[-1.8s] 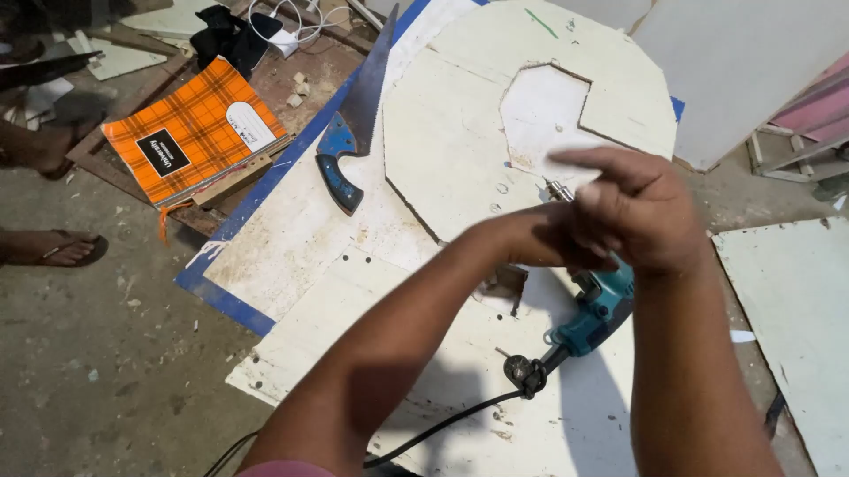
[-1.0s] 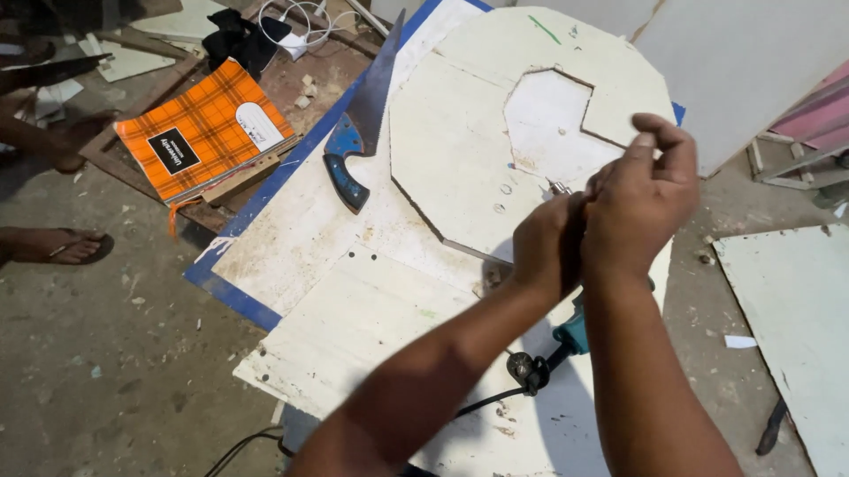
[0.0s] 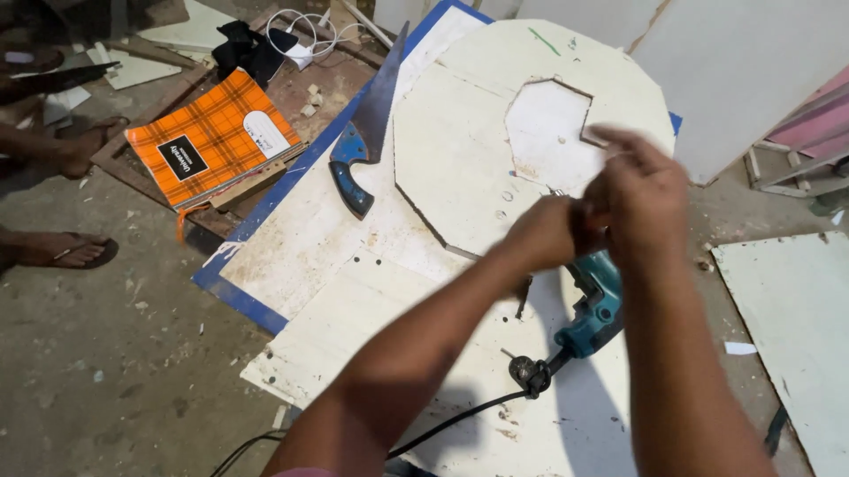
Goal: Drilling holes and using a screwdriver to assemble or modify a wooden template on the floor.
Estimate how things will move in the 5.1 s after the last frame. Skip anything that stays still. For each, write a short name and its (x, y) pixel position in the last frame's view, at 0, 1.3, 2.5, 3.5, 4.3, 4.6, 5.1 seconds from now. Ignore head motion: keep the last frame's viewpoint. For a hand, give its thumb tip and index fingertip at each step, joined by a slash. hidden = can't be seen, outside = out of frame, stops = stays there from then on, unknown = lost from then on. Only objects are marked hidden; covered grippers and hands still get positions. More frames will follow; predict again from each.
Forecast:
orange-handled screwdriver: (596, 220) hidden hidden hidden hidden hidden (618, 212)
left hand: (601, 249)/(581, 250) (585, 216)/(588, 236) (591, 222)/(575, 238) (585, 238)/(575, 244) (588, 225)/(576, 233) (586, 228)/(574, 238) (607, 254)/(609, 244)
right hand: (610, 159)/(591, 131) (650, 148)/(639, 119) (636, 151)/(621, 124) (603, 161)/(585, 132) (618, 145)/(598, 130) (591, 176)/(579, 136) (584, 219)/(562, 183)

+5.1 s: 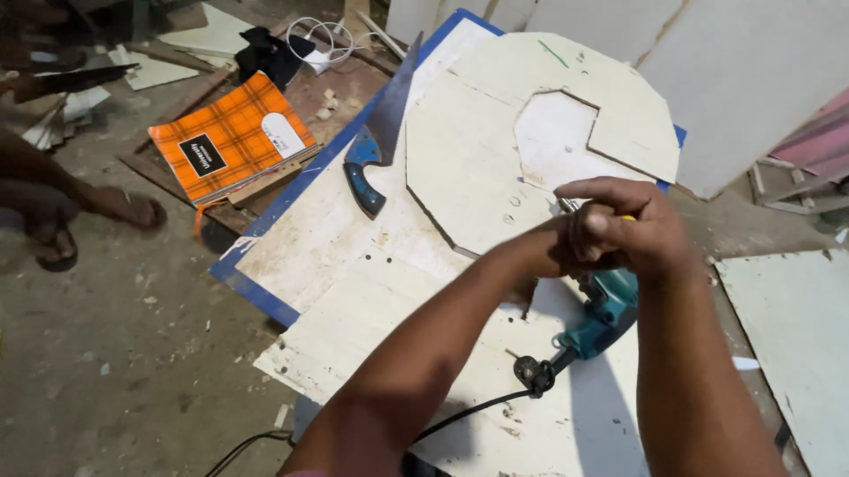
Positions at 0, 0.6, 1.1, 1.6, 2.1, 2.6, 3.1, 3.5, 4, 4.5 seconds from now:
orange-handled screwdriver: (624, 220) hidden hidden (601, 228) (602, 228) (597, 228) (592, 228) (589, 228) hidden hidden
left hand: (613, 262)/(615, 252) (607, 236)/(612, 239) (606, 253)/(610, 241) (605, 243)/(596, 256) (597, 221)/(592, 240) (604, 265)/(600, 262) (603, 272)/(595, 270) (595, 246)/(585, 258) (598, 225)/(590, 256) (589, 249)/(585, 252)
right hand: (591, 226)/(570, 191) (570, 199)/(547, 180) (582, 205)/(558, 174) (629, 162)/(610, 144) (649, 171)/(635, 147) (596, 191)/(587, 153) (576, 201)/(556, 175) (618, 160)/(609, 145) (636, 162)/(624, 148) (649, 165)/(643, 143)

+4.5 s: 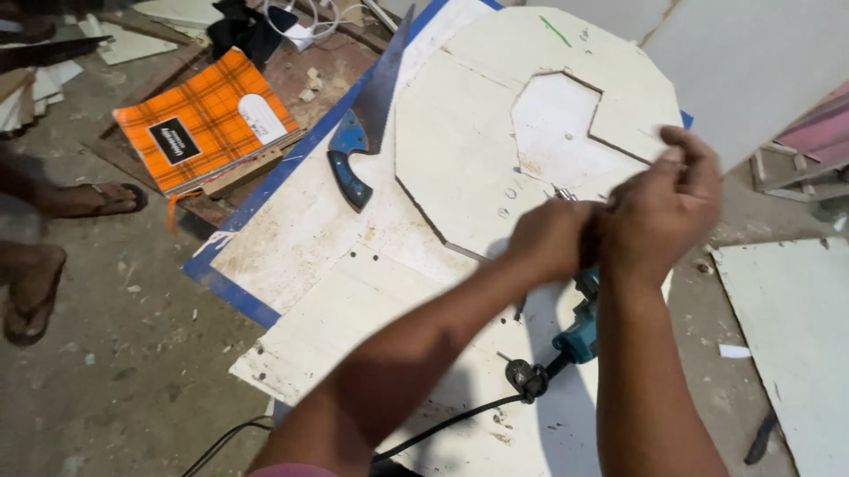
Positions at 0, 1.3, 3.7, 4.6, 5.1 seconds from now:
orange-handled screwdriver: hidden hidden (283, 225) (300, 237) (300, 237)
teal corded power drill: (585, 311) (585, 311) (585, 311) (612, 274) (618, 276)
left hand: (598, 243)/(592, 246) (591, 251)/(592, 258) (278, 275)/(258, 257) (435, 219)/(424, 211) (434, 216)/(420, 212)
right hand: (673, 155)/(667, 130) (649, 158)/(638, 139) unknown

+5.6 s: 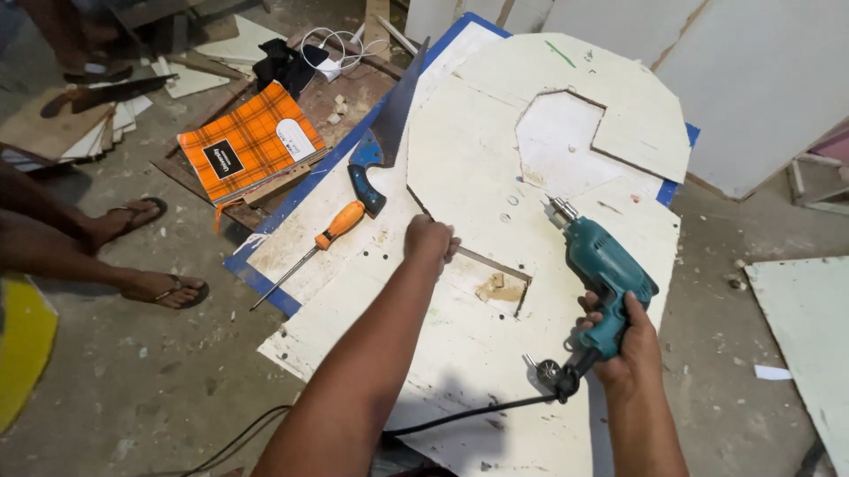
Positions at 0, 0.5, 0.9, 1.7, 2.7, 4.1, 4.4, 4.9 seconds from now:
teal corded power drill: (609, 269) (613, 261) (549, 228) (520, 218) (489, 209) (494, 207) stops
left hand: (448, 229)/(437, 224) (452, 238)/(444, 208) (457, 245)/(449, 233) (456, 247)/(444, 232) (459, 254)/(453, 243) stops
right hand: (630, 292)/(606, 292) (635, 293)/(629, 295) (584, 259)/(588, 264) (561, 244)/(577, 243) (524, 242)/(509, 203) (531, 242)/(517, 201) stops

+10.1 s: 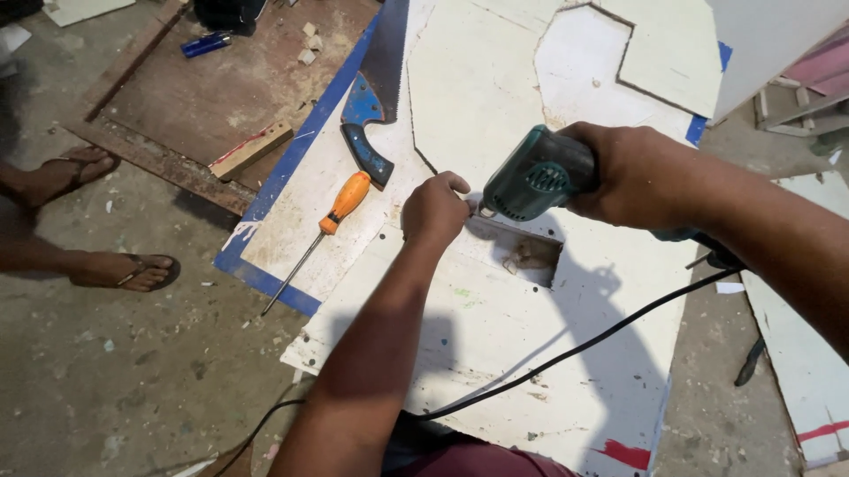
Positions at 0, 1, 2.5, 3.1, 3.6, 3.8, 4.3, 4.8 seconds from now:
teal corded power drill: (541, 174) (541, 176) (653, 243) (631, 234) (628, 246) (620, 250) stops
left hand: (469, 205)/(464, 195) (470, 206)/(462, 195) (515, 332)/(499, 290) (344, 320)/(334, 300) (333, 292)/(323, 274) (312, 252)/(300, 233) (283, 91)/(284, 87) (280, 96)/(283, 97)
right hand: (581, 214)/(557, 154) (582, 216)/(562, 156) (658, 273)/(647, 256) (653, 259)/(626, 248) (645, 302)/(618, 324) (654, 309)/(643, 334) (582, 312)/(583, 315) (581, 308)/(578, 313)

